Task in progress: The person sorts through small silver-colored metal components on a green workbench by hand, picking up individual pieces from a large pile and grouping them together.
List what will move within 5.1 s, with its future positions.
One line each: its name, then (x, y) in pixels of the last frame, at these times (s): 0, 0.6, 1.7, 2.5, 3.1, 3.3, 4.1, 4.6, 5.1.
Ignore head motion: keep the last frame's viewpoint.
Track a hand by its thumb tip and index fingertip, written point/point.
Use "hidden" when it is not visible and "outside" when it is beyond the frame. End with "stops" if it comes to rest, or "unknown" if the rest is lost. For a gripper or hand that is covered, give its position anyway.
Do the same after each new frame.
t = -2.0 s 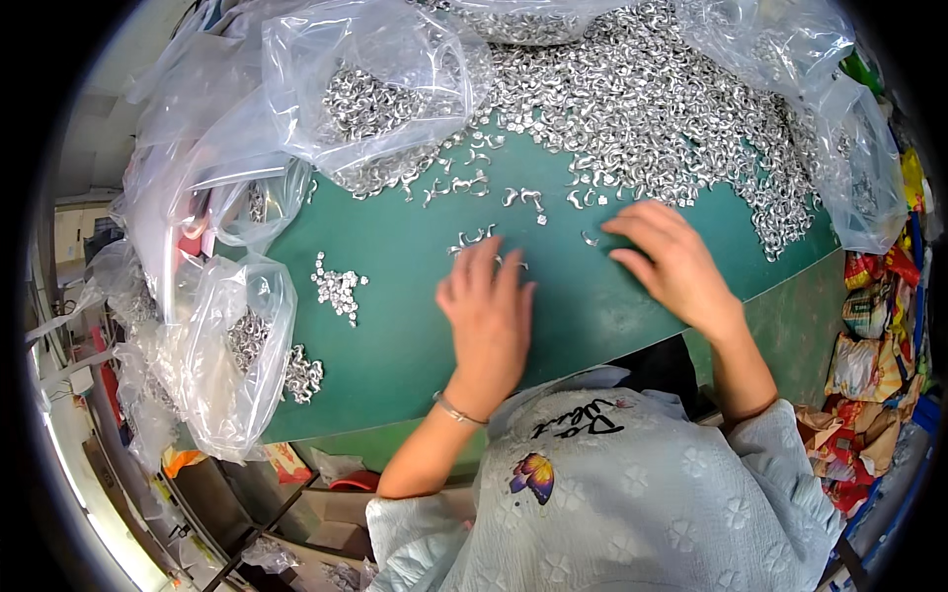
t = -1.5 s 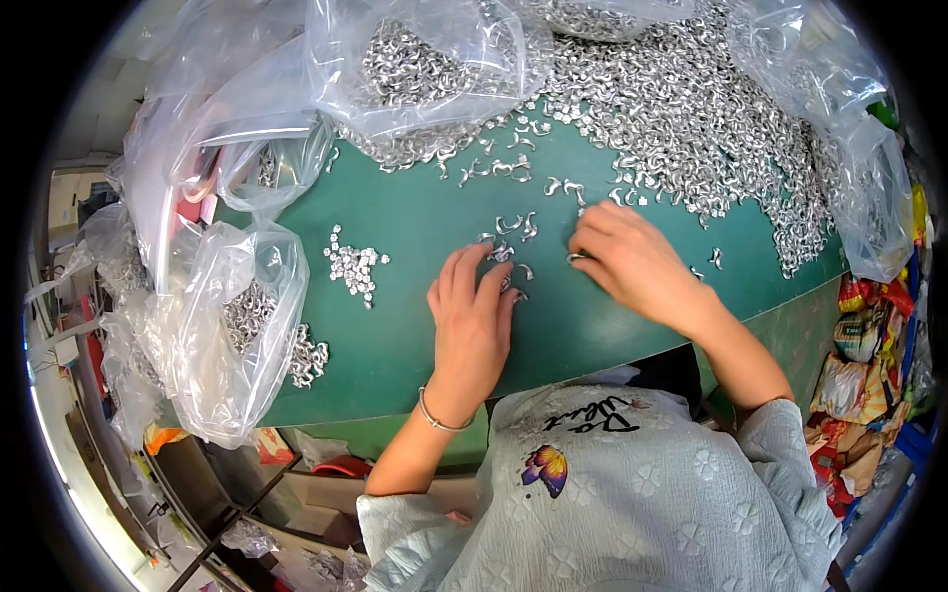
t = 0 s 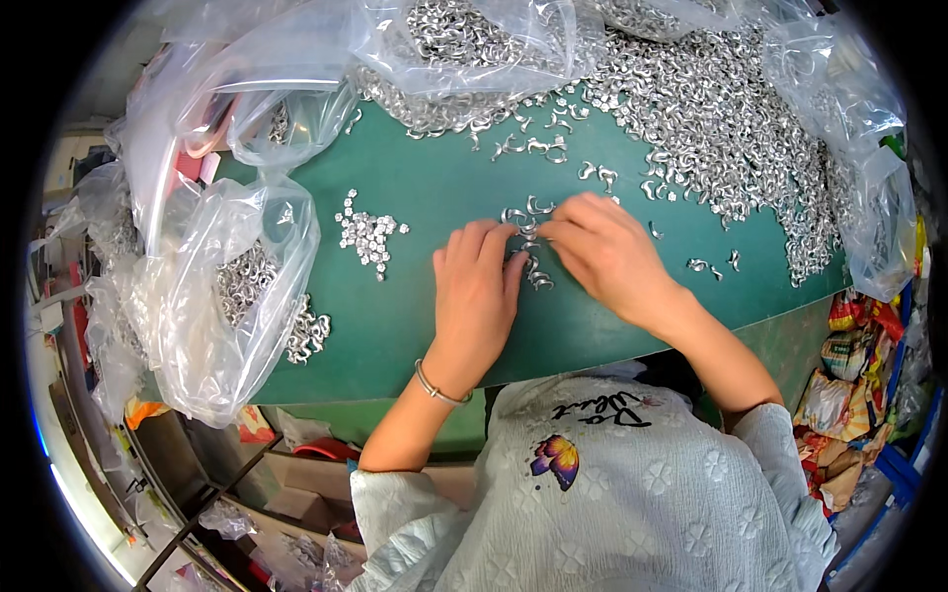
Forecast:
curved silver metal piece: hidden hidden (523, 263) (523, 263) (503, 256) (492, 260) (569, 313) hidden hidden
left hand: (516, 257)/(513, 234) (508, 256)/(509, 236) (511, 287)/(518, 251) (493, 294)/(489, 275) (498, 265)/(494, 250) (482, 262)/(479, 251) (549, 314)/(555, 306) (673, 301)/(683, 264) (579, 295)/(588, 261)
right hand: (564, 246)/(557, 236) (570, 241)/(559, 233) (563, 257)/(551, 240) (570, 278)/(556, 263) (561, 275)/(544, 266) (560, 280)/(540, 273) (658, 294)/(654, 285) (734, 270)/(740, 251) (703, 264)/(706, 245)

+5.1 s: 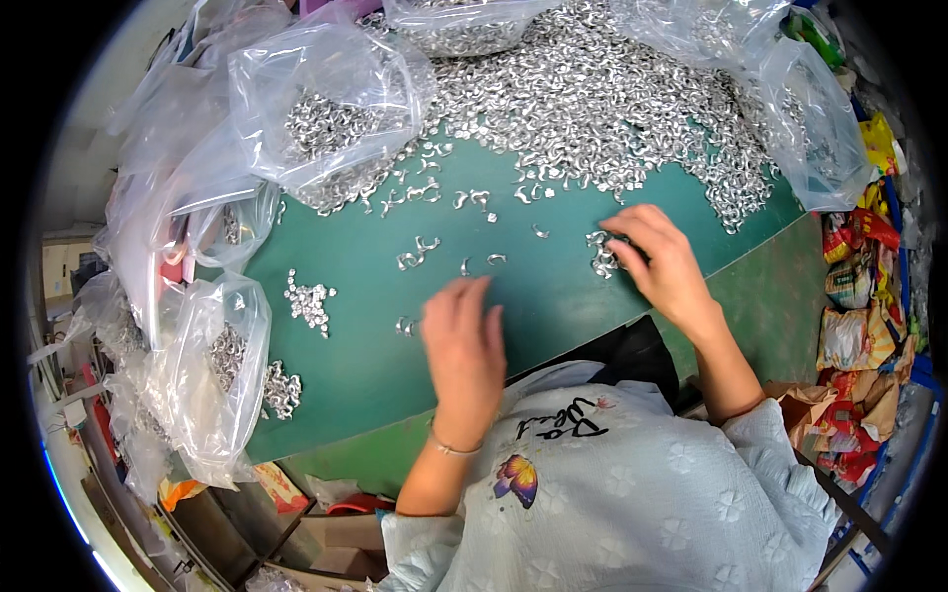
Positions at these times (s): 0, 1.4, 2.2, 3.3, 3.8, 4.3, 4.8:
curved silver metal piece: (404, 260) (404, 260) (404, 260) (404, 260) (411, 290) (366, 300) (484, 284)
bunch of curved silver pieces: (425, 247) (425, 247) (444, 263) (446, 282) (446, 282) (431, 314) hidden
left hand: (492, 311)/(484, 278) (456, 347)/(428, 305) (440, 332)/(422, 298) (399, 314)/(389, 271) (418, 301)/(407, 280) (375, 303)/(369, 288) (487, 287)/(469, 253)
right hand: (612, 245)/(608, 226) (494, 313)/(475, 290) (470, 271)/(447, 245) (466, 273)/(446, 258) (464, 265)/(449, 252) (447, 309)/(417, 289) (506, 297)/(490, 276)

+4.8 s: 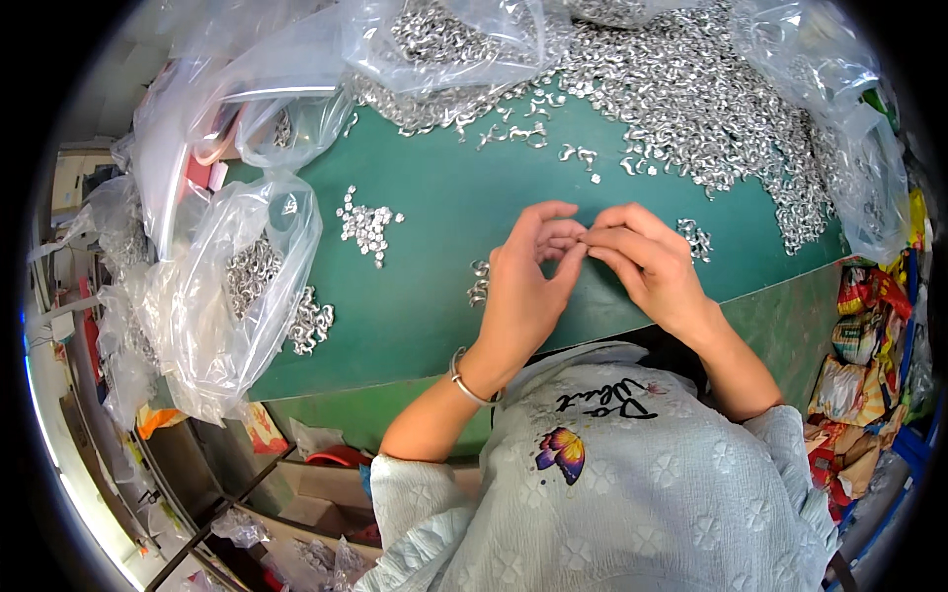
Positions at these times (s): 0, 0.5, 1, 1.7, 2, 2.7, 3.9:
left hand: (578, 246)/(566, 208) (523, 286)/(522, 261) (494, 242)/(481, 196) (523, 242)/(525, 192) (541, 269)/(553, 213) (536, 263)/(529, 214) (515, 261)/(518, 235)
right hand: (595, 260)/(588, 235) (700, 202)/(710, 198) (603, 157)/(601, 112) (604, 227)/(590, 203) (592, 219)/(577, 176) (595, 202)/(593, 183) (565, 261)/(562, 243)

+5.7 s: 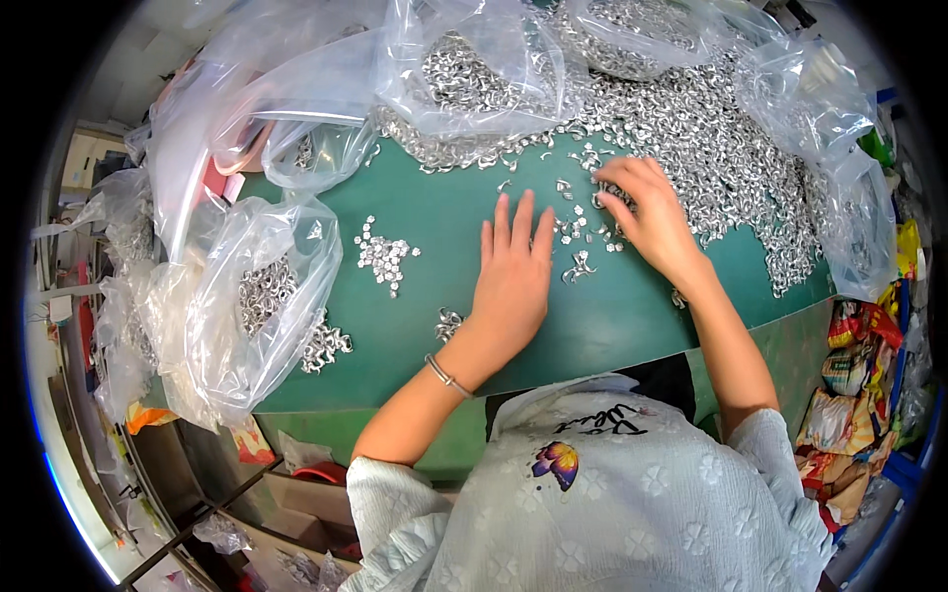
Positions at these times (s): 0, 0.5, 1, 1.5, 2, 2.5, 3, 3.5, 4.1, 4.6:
bunch of small round silver pieces: (575, 225) (575, 225) (575, 225) (585, 232) (596, 240) (570, 243) (562, 243) (581, 255) (602, 270) (599, 273)
left hand: (538, 268)/(552, 222) (541, 262)/(547, 229) (545, 248)/(554, 220) (555, 235)/(567, 220) (559, 248)/(583, 226) (585, 290)/(581, 258) (539, 268)/(538, 249) (555, 281)/(567, 243) (570, 323)/(595, 265) (602, 309)/(614, 275)
right hand: (599, 208)/(594, 188) (586, 210)/(582, 200) (618, 232)/(616, 217) (605, 226)/(595, 210) (623, 268)/(616, 251) (625, 276)/(601, 244) (599, 264)/(572, 235) (598, 286)/(579, 257) (634, 307)/(623, 269) (630, 258)/(629, 252)

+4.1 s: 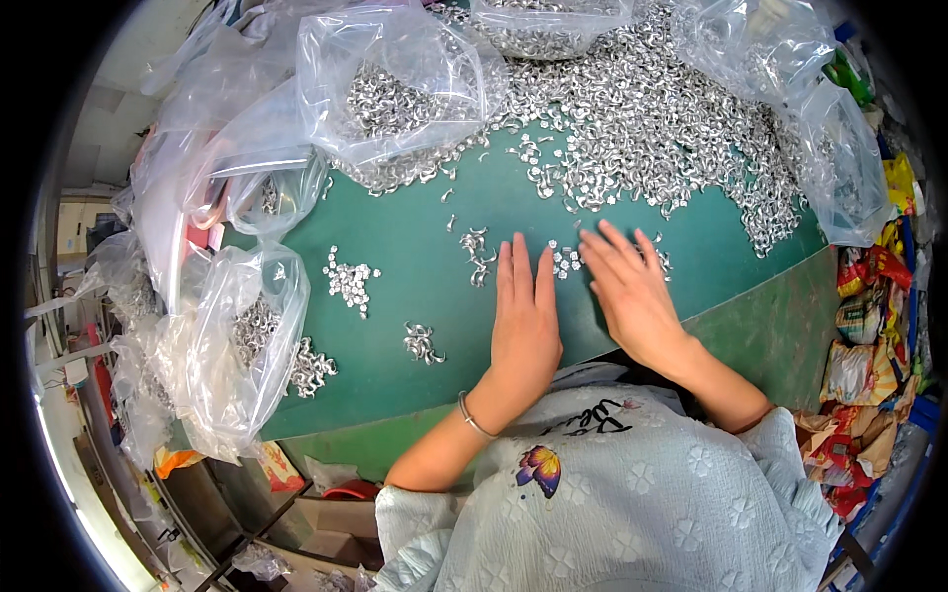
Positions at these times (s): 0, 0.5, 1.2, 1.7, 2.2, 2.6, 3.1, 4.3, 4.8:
bunch of small round silver pieces: (564, 259) (562, 263) (559, 268) (550, 293) (553, 303) (455, 301) (342, 301) hidden hidden
left hand: (539, 317)/(553, 256) (571, 299)/(577, 262) (554, 314)/(584, 272) (534, 321)/(518, 269) (553, 404)/(573, 396) (559, 344)/(591, 347) (343, 284)/(361, 290) (458, 264)/(460, 220) (463, 268)/(460, 237)
right hand: (603, 292)/(583, 255) (589, 242)/(587, 237) (587, 140)/(566, 123) (558, 314)/(538, 278) (561, 344)/(535, 316) (578, 412)/(555, 397) (540, 311)/(526, 296) (509, 238)/(494, 220) (539, 240)/(534, 227)

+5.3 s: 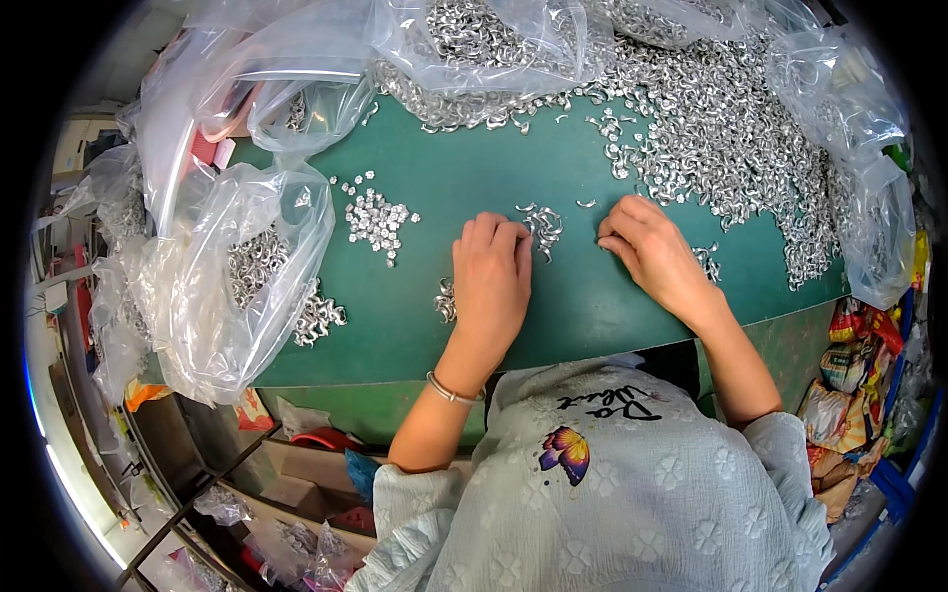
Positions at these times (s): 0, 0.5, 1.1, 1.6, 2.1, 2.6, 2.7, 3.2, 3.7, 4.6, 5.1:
left hand: (522, 244)/(519, 234) (544, 266)/(533, 246) (499, 286)/(492, 275) (546, 259)/(531, 231) (499, 268)/(488, 250) (549, 287)/(547, 267) (518, 284)/(515, 270) (564, 266)/(571, 198) (681, 299)/(707, 243) (671, 188)/(673, 144) (710, 211)/(720, 202)
right hand: (605, 245)/(608, 232) (582, 238)/(579, 228) (548, 291)/(541, 282) (561, 270)/(568, 263) (583, 209)/(574, 189) (547, 227)/(534, 199) (549, 243)/(536, 217) (639, 211)/(625, 192) (737, 238)/(730, 228) (723, 262)/(733, 255) (741, 261)/(753, 246)

